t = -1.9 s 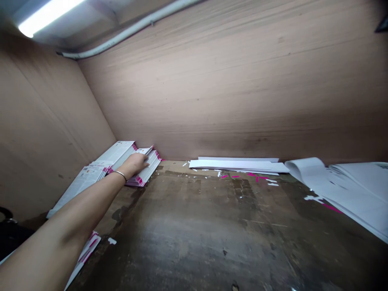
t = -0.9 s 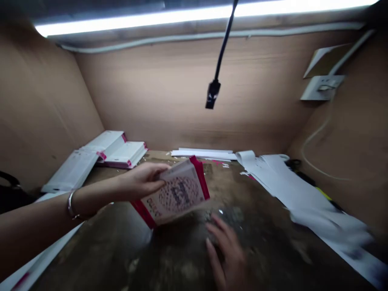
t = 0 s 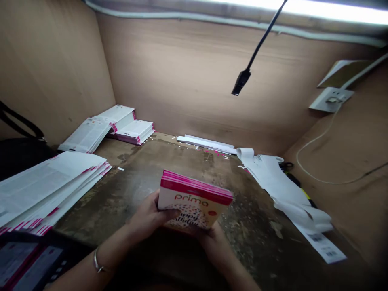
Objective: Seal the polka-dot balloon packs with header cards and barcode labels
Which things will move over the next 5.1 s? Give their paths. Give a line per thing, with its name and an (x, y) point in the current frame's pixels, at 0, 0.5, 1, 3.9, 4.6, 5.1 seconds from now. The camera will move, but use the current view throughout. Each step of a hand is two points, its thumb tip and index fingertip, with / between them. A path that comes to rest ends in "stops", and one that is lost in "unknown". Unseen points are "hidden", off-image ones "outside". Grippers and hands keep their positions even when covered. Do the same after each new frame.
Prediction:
stack of polka-dot balloon packs: (192, 207) (193, 212) (190, 214) (186, 214) stops
white paper strip: (206, 145) (206, 145) (206, 145) (210, 142) (204, 203) (202, 199)
left hand: (177, 216)/(178, 199) (183, 211)/(184, 200) (181, 225)/(189, 219) (200, 145)/(198, 147) (184, 193)/(181, 197) (177, 220)/(184, 210)
right hand: (195, 225)/(190, 214) (197, 215)/(193, 205) (194, 201)/(190, 202) (191, 192)/(189, 184) (214, 211)/(209, 193) (203, 195)/(203, 204)

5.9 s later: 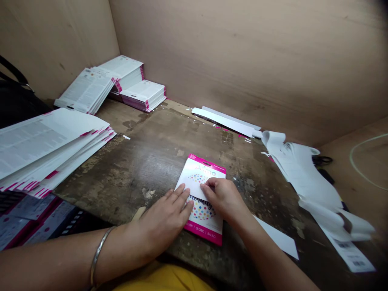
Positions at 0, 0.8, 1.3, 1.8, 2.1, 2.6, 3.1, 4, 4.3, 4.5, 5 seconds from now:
stack of polka-dot balloon packs: (201, 200) (201, 200) (210, 201) (227, 220) (223, 217) (222, 224) (234, 229) (215, 214) (215, 214) (217, 210) (217, 210)
white paper strip: (203, 191) (232, 205) (242, 209) (224, 215) (228, 214) (215, 203) (211, 210) (205, 198) (204, 199) (204, 200) (202, 192)
left hand: (181, 214)/(191, 204) (185, 178)/(182, 167) (207, 190)/(197, 179) (208, 204)/(197, 182) (206, 200)/(194, 178) (204, 203)/(185, 174) (205, 203)/(193, 177) (187, 192)/(191, 193) (186, 198)/(193, 195) (187, 198)/(191, 198) (191, 195)/(192, 194)
right hand: (204, 184)/(206, 194) (199, 210)/(196, 195) (204, 214)/(199, 198) (232, 202)/(245, 184) (249, 205)/(261, 187) (212, 223)/(232, 200) (236, 220)/(220, 200) (220, 205)/(213, 197) (219, 204)/(211, 199) (229, 217)/(227, 213) (186, 229)/(194, 196)

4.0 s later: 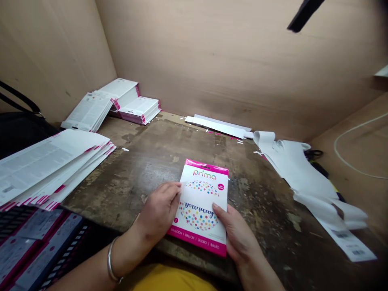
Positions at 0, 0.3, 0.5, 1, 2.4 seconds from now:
left hand: (181, 194)/(186, 195) (183, 200)/(189, 197) (183, 200)/(188, 200) (186, 197)/(187, 196) (186, 204)/(190, 200)
right hand: (212, 202)/(207, 197) (211, 202)/(206, 199) (222, 214)/(222, 211) (183, 229)/(189, 197) (188, 235)/(199, 197)

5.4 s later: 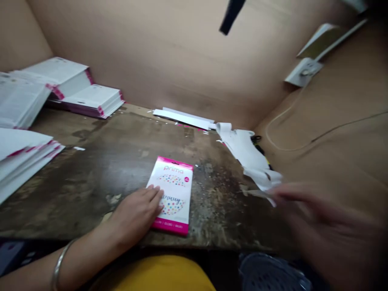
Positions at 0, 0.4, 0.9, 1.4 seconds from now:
small barcode label: (270, 196) (171, 181) (168, 188) (167, 191)
right hand: (222, 184)/(220, 189) (173, 179)/(176, 184) (171, 185)/(172, 190) (173, 186)/(178, 187)

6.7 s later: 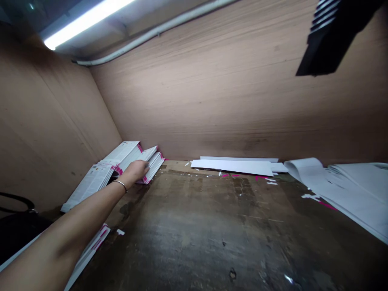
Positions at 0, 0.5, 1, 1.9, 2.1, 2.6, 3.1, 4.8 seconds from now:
stack of polka-dot balloon packs: (147, 158) (147, 157) (218, 284) outside outside outside outside (216, 284)
left hand: (150, 169)/(149, 165) (148, 167)/(145, 163) outside outside outside outside outside (216, 169)/(214, 165)

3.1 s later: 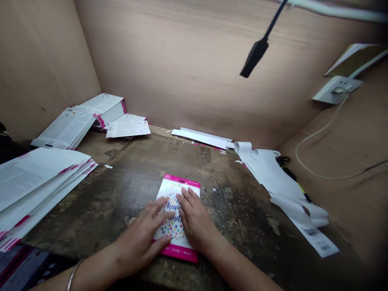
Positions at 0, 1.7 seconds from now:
stack of polka-dot balloon packs: (176, 217) (176, 199)
left hand: (166, 233)/(175, 213) (191, 137)/(191, 134)

